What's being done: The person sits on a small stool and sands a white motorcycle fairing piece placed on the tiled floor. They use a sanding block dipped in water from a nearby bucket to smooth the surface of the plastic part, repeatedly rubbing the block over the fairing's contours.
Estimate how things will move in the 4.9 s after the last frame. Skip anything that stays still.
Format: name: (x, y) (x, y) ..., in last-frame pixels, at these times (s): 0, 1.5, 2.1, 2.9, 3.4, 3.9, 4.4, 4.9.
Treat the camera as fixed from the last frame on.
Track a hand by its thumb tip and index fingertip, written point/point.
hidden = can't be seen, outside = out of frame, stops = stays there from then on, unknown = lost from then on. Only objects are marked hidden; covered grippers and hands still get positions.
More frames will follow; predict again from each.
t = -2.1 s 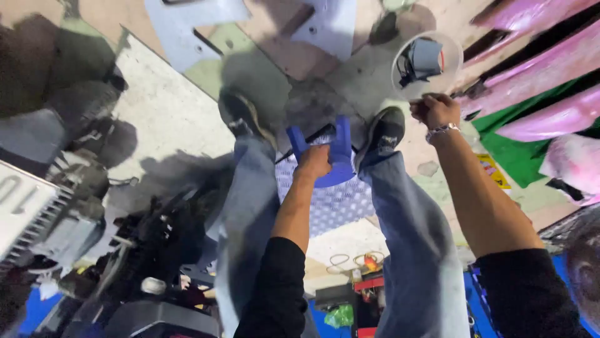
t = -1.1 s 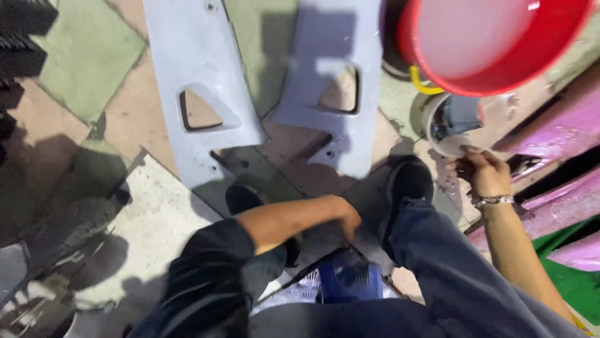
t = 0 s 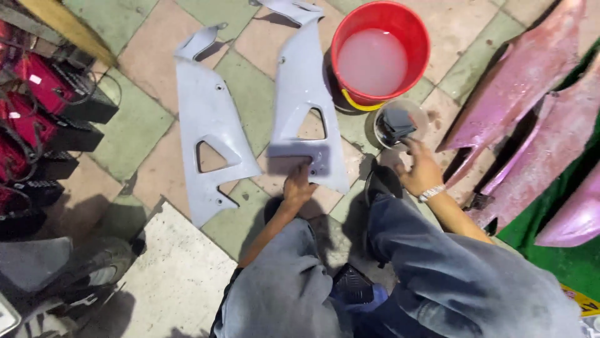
white motorcycle fairing panel: (304, 94) (293, 95) stops
left hand: (317, 183)/(306, 164) (301, 181)/(297, 173) stops
right hand: (399, 166)/(402, 139) (396, 123)/(399, 120) (416, 108)/(413, 113) (416, 134)/(396, 119) (395, 130)/(394, 114) (390, 135)/(394, 117) (396, 129)/(403, 126) (396, 129)/(397, 129)

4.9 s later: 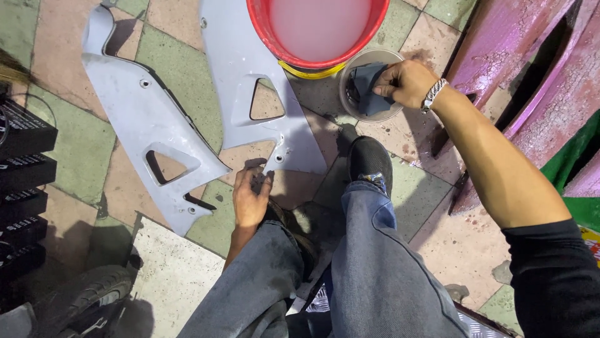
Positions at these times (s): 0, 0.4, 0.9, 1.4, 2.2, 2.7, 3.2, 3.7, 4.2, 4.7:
white motorcycle fairing panel: (244, 68) (244, 68) (242, 67) (244, 66) (237, 79) (234, 78) (247, 99) (230, 96) (223, 138) (228, 120)
small dark sandpaper piece: hidden hidden (373, 113) (369, 104) (333, 0) (318, 17) (334, 18) outside (219, 111) (250, 120)
left hand: (268, 179)/(262, 170) (268, 179)/(261, 169) (268, 182)/(262, 171) (282, 168)/(265, 152) (263, 176)/(261, 159) (252, 173)/(251, 160) (257, 195)/(255, 183) (231, 185)/(229, 176) (243, 184)/(213, 172) (255, 176)/(235, 163)
right hand: (374, 92)/(377, 90) (380, 85)/(370, 75) (372, 108)/(385, 99) (374, 121)/(377, 114) (340, 8)/(343, 2) (316, 12)/(326, 8) (324, 38)/(331, 22) outside (213, 122)/(214, 100) (253, 132)/(248, 124)

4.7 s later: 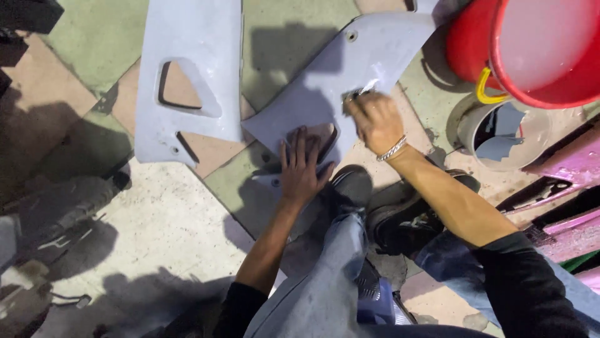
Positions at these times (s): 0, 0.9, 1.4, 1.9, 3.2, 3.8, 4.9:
small dark sandpaper piece: (354, 100) (385, 46) (385, 45) (342, 94) (359, 80) (354, 96) (384, 57)
left hand: (337, 164)/(319, 139) (343, 158)/(326, 145) (344, 157)/(327, 145) (350, 155)/(326, 143) stops
right hand: (352, 114)/(348, 102) (387, 56)/(383, 40) (383, 57)/(381, 42) (336, 105)/(335, 85) (390, 104)/(348, 79) (362, 131)/(346, 93) (384, 72)/(373, 52)

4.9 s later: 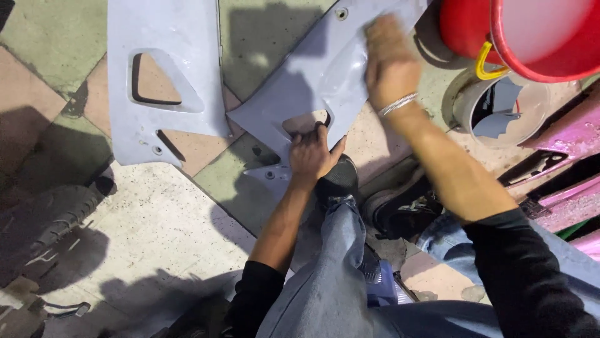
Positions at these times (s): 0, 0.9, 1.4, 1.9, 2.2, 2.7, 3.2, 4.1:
small dark sandpaper piece: (378, 31) (329, 84) (338, 63) (368, 19) (329, 64) (352, 22) (380, 16) (378, 64)
right hand: (378, 47)/(366, 26) (330, 95)/(319, 85) (361, 77)/(327, 60) (370, 29)/(357, 19) (338, 61)/(322, 63) (356, 33)/(337, 23) (373, 42)/(364, 11) (368, 88)/(372, 56)

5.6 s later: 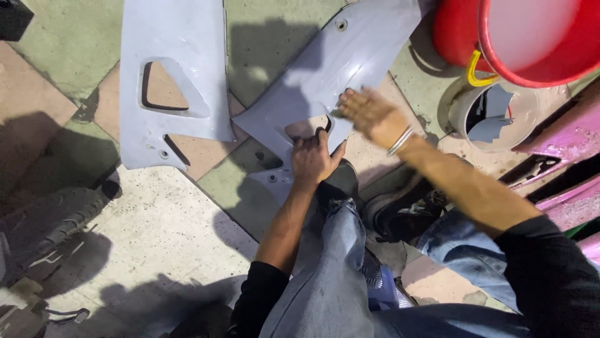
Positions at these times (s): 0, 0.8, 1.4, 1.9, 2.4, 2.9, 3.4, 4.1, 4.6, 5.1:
small dark sandpaper piece: (346, 105) (375, 47) (387, 29) (346, 66) (323, 88) (334, 66) (322, 100) (396, 23) (364, 69) (346, 112)
right hand: (359, 130)/(333, 114) (382, 66)/(369, 52) (391, 43)/(374, 23) (345, 74)/(339, 63) (350, 104)/(310, 85) (357, 88)/(322, 60) (321, 117)/(312, 104) (397, 36)/(392, 17) (364, 97)/(356, 64) (343, 129)/(337, 114)

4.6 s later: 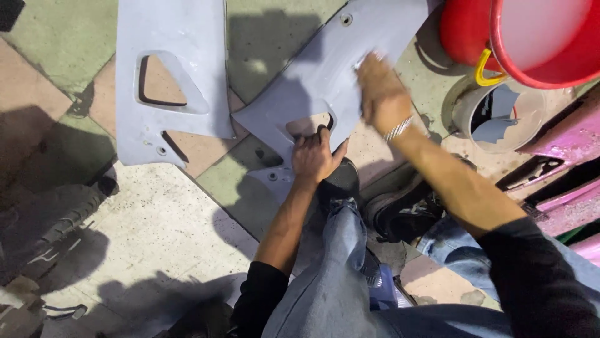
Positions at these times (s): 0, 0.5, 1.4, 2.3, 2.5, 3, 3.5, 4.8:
small dark sandpaper piece: (369, 68) (350, 111) (396, 52) (542, 13) (497, 21) (362, 44) (337, 74) (349, 53)
right hand: (369, 96)/(361, 62) (347, 129)/(341, 113) (392, 63)/(395, 46) (537, 13)/(537, 19) outside (365, 59)/(347, 45) (336, 94)/(322, 84) (370, 61)/(337, 49)

